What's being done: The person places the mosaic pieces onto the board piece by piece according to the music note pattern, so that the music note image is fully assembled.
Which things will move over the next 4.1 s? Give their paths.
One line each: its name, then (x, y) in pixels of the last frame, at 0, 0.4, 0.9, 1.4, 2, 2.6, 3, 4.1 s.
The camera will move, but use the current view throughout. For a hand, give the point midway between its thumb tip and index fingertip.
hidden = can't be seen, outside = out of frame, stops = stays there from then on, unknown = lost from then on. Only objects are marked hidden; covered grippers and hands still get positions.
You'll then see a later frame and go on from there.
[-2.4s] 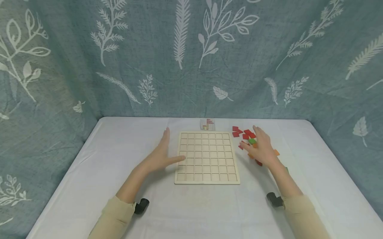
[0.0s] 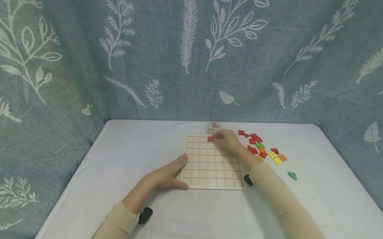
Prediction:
red triangle tile: (247, 135) (247, 135) (246, 135) (244, 133) (221, 138) (216, 139) stops
red square tile: (241, 133) (241, 133) (241, 133) (241, 133) (241, 133) (241, 133) (241, 133) (230, 130)
right hand: (205, 138) (211, 133) (239, 136) (234, 133) (213, 139) (211, 136) (232, 128) (224, 131)

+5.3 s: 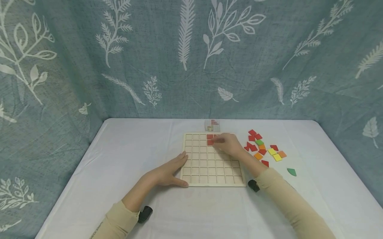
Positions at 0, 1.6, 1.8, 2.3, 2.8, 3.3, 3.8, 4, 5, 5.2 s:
red square tile: (253, 148) (252, 147) (252, 147) (231, 145) (219, 143) stops
right hand: (205, 141) (245, 147) (245, 147) (224, 145) (212, 142) (212, 140) (228, 138) (235, 139) (236, 146) (236, 146)

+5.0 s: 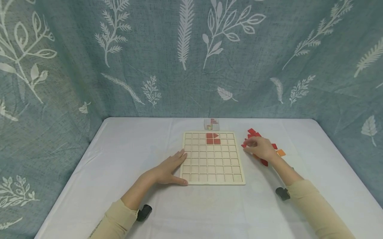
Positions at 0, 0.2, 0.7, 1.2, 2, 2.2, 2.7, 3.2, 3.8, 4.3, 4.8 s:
red triangle tile: (244, 145) (244, 145) (237, 142) (224, 141) stops
red square tile: (250, 135) (250, 135) (250, 135) (250, 135) (251, 137) (251, 137) (251, 137) (250, 135) (226, 140) (213, 148) (210, 148)
right hand: (235, 146) (236, 146) (228, 143) (215, 141) (237, 137) (243, 137) (244, 136) (243, 137) (219, 140) (207, 146) (204, 147)

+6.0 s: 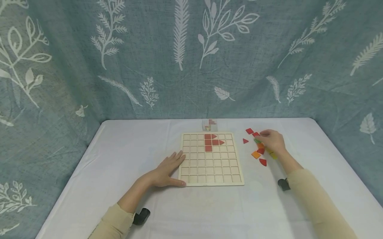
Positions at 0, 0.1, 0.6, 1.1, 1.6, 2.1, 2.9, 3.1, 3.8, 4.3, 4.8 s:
red square tile: (256, 134) (255, 134) (253, 134) (232, 139) (217, 147) stops
red square tile: (250, 131) (250, 131) (250, 131) (250, 131) (250, 131) (250, 131) (249, 131) (250, 131) (246, 129) (227, 140) (224, 146)
right hand: (249, 136) (249, 136) (247, 136) (224, 141) (209, 146) (209, 145) (241, 131) (243, 132) (240, 131) (221, 141) (216, 145)

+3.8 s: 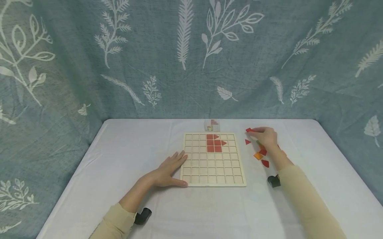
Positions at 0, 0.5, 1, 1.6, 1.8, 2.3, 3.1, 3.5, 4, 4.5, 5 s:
red square tile: (249, 130) (229, 141) (226, 147) stops
red triangle tile: (248, 141) (248, 141) (248, 141) (248, 141) (248, 141) (248, 141) (248, 140) (245, 139) (233, 144) (233, 146) (233, 147)
right hand: (242, 132) (223, 141) (218, 145) (219, 145) (219, 145) (236, 137) (240, 140) (237, 140) (225, 144) (224, 147) (234, 140)

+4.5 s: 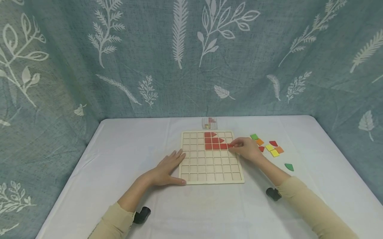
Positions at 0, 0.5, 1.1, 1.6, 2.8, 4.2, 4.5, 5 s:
orange square tile: (259, 141) (259, 141) (259, 141) (259, 142) (212, 154) (209, 152) stops
right hand: (221, 146) (232, 139) (251, 141) (250, 142) (204, 153) (239, 143) (253, 143) (249, 136)

